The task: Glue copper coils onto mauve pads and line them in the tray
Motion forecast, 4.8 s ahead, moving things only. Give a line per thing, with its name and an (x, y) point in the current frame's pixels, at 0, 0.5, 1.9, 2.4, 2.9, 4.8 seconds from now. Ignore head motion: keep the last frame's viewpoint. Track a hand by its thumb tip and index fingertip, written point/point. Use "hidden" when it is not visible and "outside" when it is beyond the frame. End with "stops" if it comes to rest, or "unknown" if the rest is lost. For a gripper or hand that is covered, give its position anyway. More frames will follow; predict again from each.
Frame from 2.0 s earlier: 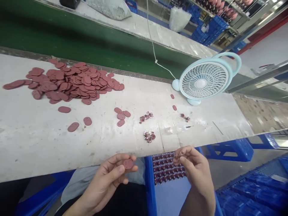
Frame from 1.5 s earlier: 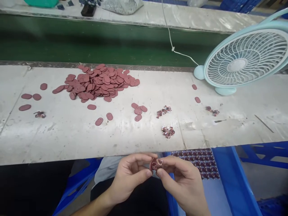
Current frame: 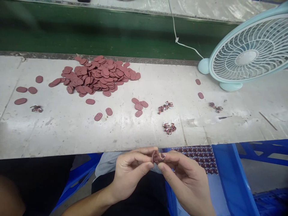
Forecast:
mauve oval pad: (155, 157) (167, 155) (174, 184) (177, 182) stops
small copper coil: (160, 157) (172, 155) (175, 183) (177, 180) stops
mauve oval pad: (139, 113) (139, 113) hidden (147, 145) (162, 158) (166, 158)
clear glue bottle with needle tip: (203, 121) (203, 121) (203, 121) (203, 121) (219, 127) hidden
left hand: (152, 163)/(154, 162) (151, 154)/(155, 147) unknown
right hand: (161, 166)/(159, 157) (174, 160)/(174, 152) (174, 182)/(175, 179) (203, 174)/(195, 171) (235, 125)/(222, 123) unknown

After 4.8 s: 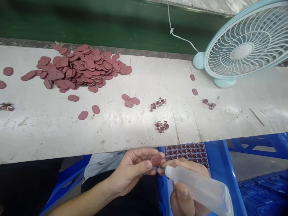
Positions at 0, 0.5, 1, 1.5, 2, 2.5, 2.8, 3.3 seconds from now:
mauve oval pad: (155, 160) (151, 159) (143, 151) (138, 150) (141, 154) (146, 159) (145, 156) (147, 154)
small copper coil: hidden hidden hidden (168, 128) (158, 159) (150, 158) (149, 155) (151, 152)
left hand: (154, 163)/(158, 152) (148, 162)/(153, 151) (141, 152)/(147, 143) (136, 151)/(143, 143) (139, 158)/(143, 146) (144, 165)/(143, 155) (144, 161)/(143, 164) (145, 158)/(145, 160)

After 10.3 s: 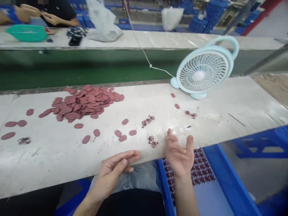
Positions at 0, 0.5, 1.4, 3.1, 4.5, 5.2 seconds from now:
clear glue bottle with needle tip: (179, 130) (166, 144) (161, 156) (163, 177) (158, 179) (179, 135)
mauve oval pad: (131, 159) hidden hidden (127, 167) (124, 169) (122, 167)
left hand: (127, 159)/(133, 153) (119, 147)/(124, 141) (125, 161)/(130, 155) (126, 169)/(129, 159) (123, 172)/(126, 162) (120, 171)/(123, 161)
right hand: (189, 137)/(172, 130) (169, 138)/(160, 138) (164, 150)/(153, 150) (147, 175)/(150, 160) (143, 181)/(142, 164) (181, 131)/(171, 127)

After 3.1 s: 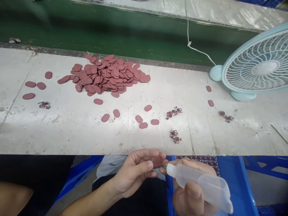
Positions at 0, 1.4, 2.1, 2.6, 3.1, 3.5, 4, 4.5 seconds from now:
clear glue bottle with needle tip: (199, 185) (207, 193) (218, 139) (208, 129) stops
mauve oval pad: (156, 161) (155, 167) (151, 164) (145, 155) (147, 160) (158, 166) (163, 168) (168, 169)
small copper coil: (177, 140) (177, 140) (177, 140) (177, 140) (183, 172) (161, 167) (164, 166) (168, 165)
left hand: (155, 163)/(158, 154) (153, 167)/(157, 157) (149, 164)/(154, 155) (142, 154)/(146, 146) (145, 161)/(147, 152) (151, 172)/(152, 160) (154, 171)/(155, 171) (159, 172)/(160, 169)
right hand: (187, 181)/(186, 162) (200, 197)/(193, 172) (229, 137)/(216, 129) (182, 144)/(184, 138) (182, 171)/(182, 159) (161, 173)/(161, 165) (163, 176)/(163, 165) (169, 172)/(168, 166)

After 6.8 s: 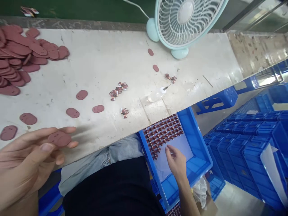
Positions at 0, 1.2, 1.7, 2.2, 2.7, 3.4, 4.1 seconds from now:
mauve oval pad: (59, 139) hidden hidden hidden (44, 140) (40, 145) (51, 153)
small copper coil: (29, 11) outside (12, 17) (68, 37) (110, 84) stops
right hand: (166, 149)/(166, 147) outside outside (15, 33)/(25, 28) (67, 110)/(75, 92) unknown

